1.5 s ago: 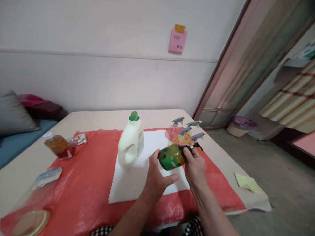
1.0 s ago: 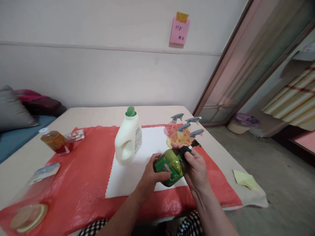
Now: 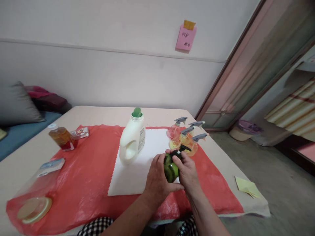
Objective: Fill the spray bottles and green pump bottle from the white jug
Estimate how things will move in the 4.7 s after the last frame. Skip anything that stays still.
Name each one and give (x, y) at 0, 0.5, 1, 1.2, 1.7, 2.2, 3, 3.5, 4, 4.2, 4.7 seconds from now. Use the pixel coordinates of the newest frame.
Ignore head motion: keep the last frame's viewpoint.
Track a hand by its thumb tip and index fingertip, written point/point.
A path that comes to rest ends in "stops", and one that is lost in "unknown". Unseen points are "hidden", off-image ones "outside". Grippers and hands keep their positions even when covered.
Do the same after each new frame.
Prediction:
dark green bottle: (171, 169) (174, 187) (175, 196) (171, 173) (171, 172) (170, 190) (160, 163) (158, 163) (164, 157) (181, 149) (182, 148)
black pump head with tube: (181, 151) (184, 157) (183, 158) (184, 150) (178, 155) (179, 156) (150, 144) (143, 148) (119, 146) (142, 152) (153, 154)
left hand: (182, 185)/(166, 155) (180, 200)/(180, 164) (171, 197)/(183, 173) (176, 177)/(167, 157) (180, 185)/(169, 158) (173, 189)/(177, 166) (153, 159)/(148, 141) (152, 153)/(143, 144) (123, 143)/(117, 143) (147, 150)/(143, 149) (150, 155)/(147, 153)
right hand: (173, 155)/(171, 152) (184, 165)/(175, 161) (186, 166)/(176, 162) (179, 153)/(176, 152) (173, 159)/(171, 154) (182, 162)/(172, 156) (165, 152)/(156, 157) (164, 153)/(156, 158) (172, 150)/(166, 152) (189, 147)/(180, 144) (192, 145)/(179, 142)

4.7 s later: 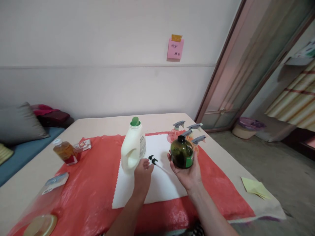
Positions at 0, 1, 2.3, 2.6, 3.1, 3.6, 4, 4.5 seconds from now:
white detergent jug with green spout: (133, 146) (144, 154) (147, 154) (147, 155) (147, 154) (147, 155) (144, 155) (143, 155)
dark green bottle: (182, 153) (171, 138) (166, 133) (160, 131) (154, 127) (144, 119) (142, 118) (147, 122)
left hand: (151, 163)/(148, 160) (155, 162)/(149, 162) (162, 169)/(161, 164) (162, 170)/(162, 165) (162, 170)/(162, 164) (162, 170)/(163, 165) (163, 165)/(159, 168) (166, 167)/(164, 169)
right hand: (191, 148)/(178, 147) (177, 137)/(177, 133) (171, 128)/(173, 128) (163, 126)/(167, 123) (150, 127)/(160, 113) (140, 123)/(144, 103) (137, 121)/(141, 104) (144, 128)/(147, 106)

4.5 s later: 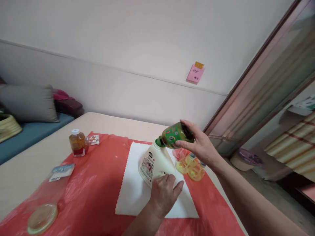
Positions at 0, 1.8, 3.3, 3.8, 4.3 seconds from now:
dark green bottle: (177, 136) hidden (187, 198) (159, 179) (128, 156)
black pump head with tube: hidden hidden (192, 185) (154, 163) (124, 144)

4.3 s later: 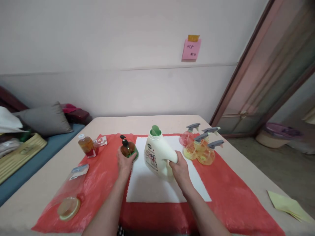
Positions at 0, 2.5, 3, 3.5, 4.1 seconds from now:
dark green bottle: (128, 151) (141, 147) (141, 147) (141, 147) hidden
yellow spray bottle: (190, 151) (197, 160) (177, 185) (165, 179) (158, 175)
gray spray head with green trigger: (201, 138) (209, 124) (141, 152) (131, 153) (122, 153)
left hand: (135, 152)/(123, 146) (159, 156)/(154, 145) (162, 160)/(166, 158) (149, 154)/(152, 156) (140, 153)/(143, 154)
right hand: (171, 162)/(170, 153) (206, 162)/(193, 142) (189, 168)/(160, 171) (175, 174)/(159, 166) (173, 167)/(152, 167)

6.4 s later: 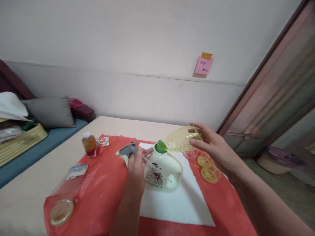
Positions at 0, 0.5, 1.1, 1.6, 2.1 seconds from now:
yellow spray bottle: (183, 140) (180, 136) (181, 137) (192, 162) (184, 176)
gray spray head with green trigger: (128, 150) (124, 150) (123, 150) (112, 156) (118, 158)
left hand: (140, 145)/(145, 152) (135, 144)/(142, 151) (133, 144)/(140, 150) (117, 147)/(131, 151) (126, 150)/(138, 154)
right hand: (188, 138)/(188, 125) (183, 135)/(184, 120) (183, 141)/(186, 119) (207, 162)/(201, 154) (204, 180)/(195, 167)

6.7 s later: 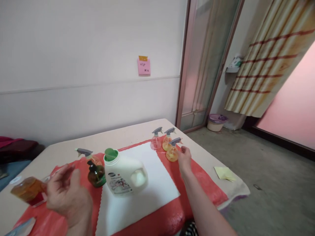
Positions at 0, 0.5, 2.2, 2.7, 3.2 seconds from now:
yellow spray bottle: (172, 154) (170, 153) (119, 205) (109, 205) (122, 182)
gray spray head with pink trigger: (176, 142) (178, 141) (93, 170) (46, 200) outside
left hand: (78, 166)/(67, 166) (104, 166)/(102, 161) (112, 172)/(123, 172) (84, 178)/(95, 177) (27, 192)/(58, 180)
right hand: (179, 146)/(181, 146) (172, 146)/(175, 146) (140, 196)/(120, 184) (127, 203)/(111, 185) (138, 177)/(131, 166)

